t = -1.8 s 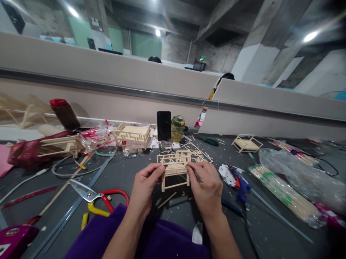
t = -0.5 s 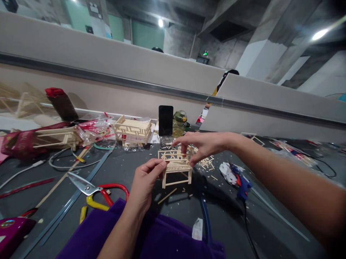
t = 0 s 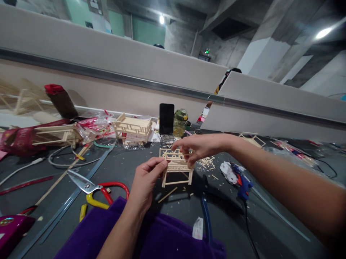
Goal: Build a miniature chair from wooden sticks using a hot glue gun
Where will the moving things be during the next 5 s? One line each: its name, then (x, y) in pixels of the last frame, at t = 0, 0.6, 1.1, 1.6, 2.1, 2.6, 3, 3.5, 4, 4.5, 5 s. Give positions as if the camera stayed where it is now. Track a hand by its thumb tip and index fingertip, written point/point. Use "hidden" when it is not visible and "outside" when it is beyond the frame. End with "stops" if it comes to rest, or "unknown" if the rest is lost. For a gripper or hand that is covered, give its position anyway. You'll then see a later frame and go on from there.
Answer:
right hand: (189, 164)/(173, 153) (190, 163)/(177, 159) (189, 165)/(176, 160) (190, 166)/(177, 160) (190, 168)/(177, 161) (188, 163)/(178, 159) (190, 167)/(179, 162) (189, 166)/(179, 162) stops

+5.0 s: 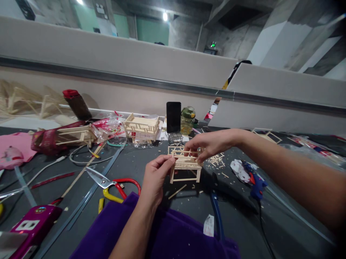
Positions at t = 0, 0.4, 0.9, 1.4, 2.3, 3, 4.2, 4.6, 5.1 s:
right hand: (198, 166)/(188, 161) (201, 165)/(197, 162) (199, 167)/(201, 162) (201, 165)/(200, 163) (200, 164)/(196, 160) (200, 165)/(193, 158) (196, 162)/(199, 161) (196, 163)/(196, 162) (196, 151)/(192, 148)

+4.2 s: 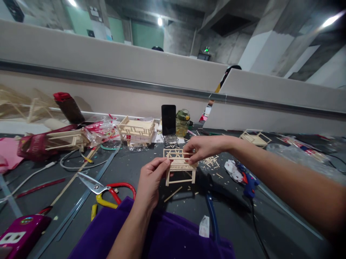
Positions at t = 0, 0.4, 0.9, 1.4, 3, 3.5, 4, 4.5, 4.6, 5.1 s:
right hand: (191, 164)/(194, 162) (191, 165)/(191, 164) (190, 153)/(187, 150) (195, 165)/(191, 167) (191, 168)/(195, 166) (192, 169)/(192, 168) (192, 169)/(191, 166) (194, 170)/(192, 166) (194, 170)/(192, 166) (193, 167)/(192, 166)

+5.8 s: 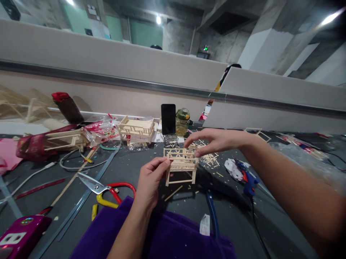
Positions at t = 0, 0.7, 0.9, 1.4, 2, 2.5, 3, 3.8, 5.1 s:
miniature wooden stick chair: (181, 165) (181, 168) (179, 169) (180, 162) (181, 163) (188, 163) (184, 161) (182, 156) (176, 158)
blue hot glue gun: (249, 179) (249, 179) (249, 179) (249, 179) (249, 179) (249, 179) (251, 179) (260, 172) (206, 172)
left hand: (173, 161)/(173, 161) (171, 166)/(171, 167) (169, 169)/(170, 169) (174, 172)/(172, 171) (173, 181)/(173, 178) (179, 174)/(178, 170) (179, 180)/(176, 171) (176, 168)/(172, 163) (175, 165)/(172, 160)
right hand: (197, 156)/(187, 151) (194, 176)/(191, 165) (191, 179)/(190, 167) (192, 177)/(187, 169) (222, 191)/(219, 190) (224, 196)/(224, 188) (255, 184)/(258, 187) (257, 179)/(256, 176) (198, 183)/(196, 177)

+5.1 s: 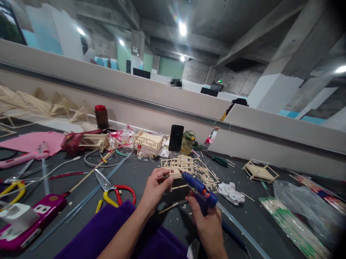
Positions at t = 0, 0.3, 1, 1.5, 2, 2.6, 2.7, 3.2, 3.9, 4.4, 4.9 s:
blue hot glue gun: (201, 191) (195, 189) (190, 187) (190, 187) (191, 187) (191, 187) (191, 187) (191, 187) (192, 188) (216, 189) (211, 189)
right hand: (192, 197)/(191, 193) (186, 197)/(186, 192) (182, 195)/(182, 189) (183, 195)/(182, 187) (183, 195)/(183, 188) (183, 196)/(184, 188) (183, 195)/(184, 188) (183, 195)/(184, 188) (185, 195)/(185, 190) (204, 191)/(201, 197) (201, 193)/(198, 203)

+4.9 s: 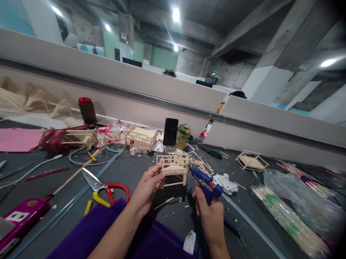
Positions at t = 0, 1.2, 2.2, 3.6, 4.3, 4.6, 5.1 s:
blue hot glue gun: (207, 183) (208, 183) (208, 183) (210, 184) (210, 183) (209, 185) (219, 187)
right hand: (197, 188)/(194, 197) (198, 188)/(197, 205) (198, 188)/(194, 196) (200, 188)/(200, 204) (199, 187)/(198, 193) (200, 191)/(199, 198) (208, 191)/(202, 197)

